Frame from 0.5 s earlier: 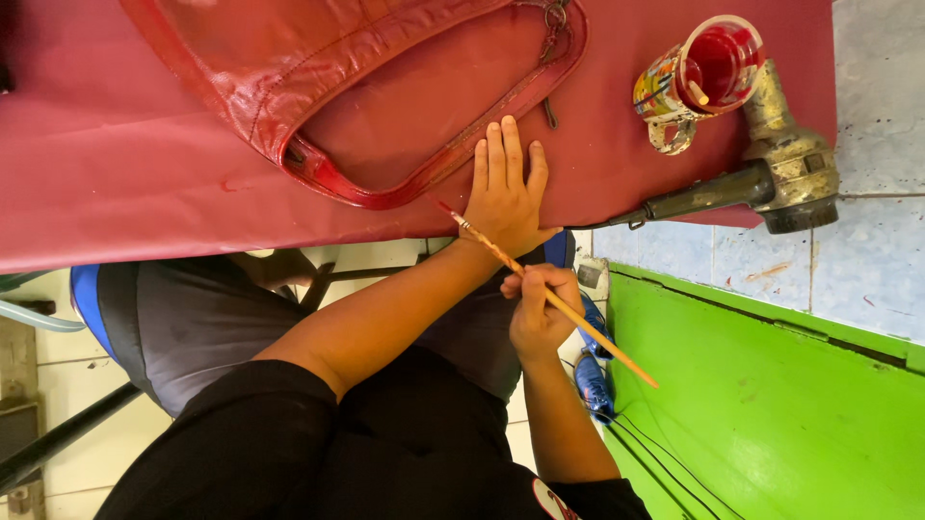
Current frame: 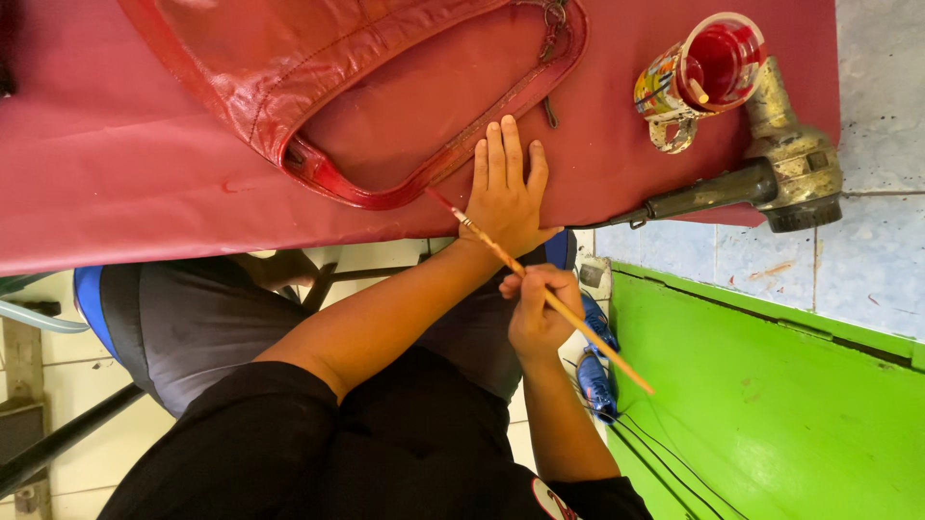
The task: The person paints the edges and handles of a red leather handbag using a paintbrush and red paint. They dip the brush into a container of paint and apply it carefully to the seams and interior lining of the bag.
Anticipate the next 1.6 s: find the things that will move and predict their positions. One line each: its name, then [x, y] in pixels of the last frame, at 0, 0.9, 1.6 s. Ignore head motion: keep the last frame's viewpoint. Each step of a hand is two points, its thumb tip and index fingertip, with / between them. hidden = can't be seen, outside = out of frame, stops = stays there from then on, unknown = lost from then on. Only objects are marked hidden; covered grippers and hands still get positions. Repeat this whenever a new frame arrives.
wooden paintbrush with red tip: [541, 290] [511, 308] [508, 309]
left hand: [552, 194]/[535, 142] [560, 222]/[540, 142] [559, 221]/[539, 142]
right hand: [532, 276]/[526, 275] [491, 292]/[491, 291] [493, 290]/[492, 290]

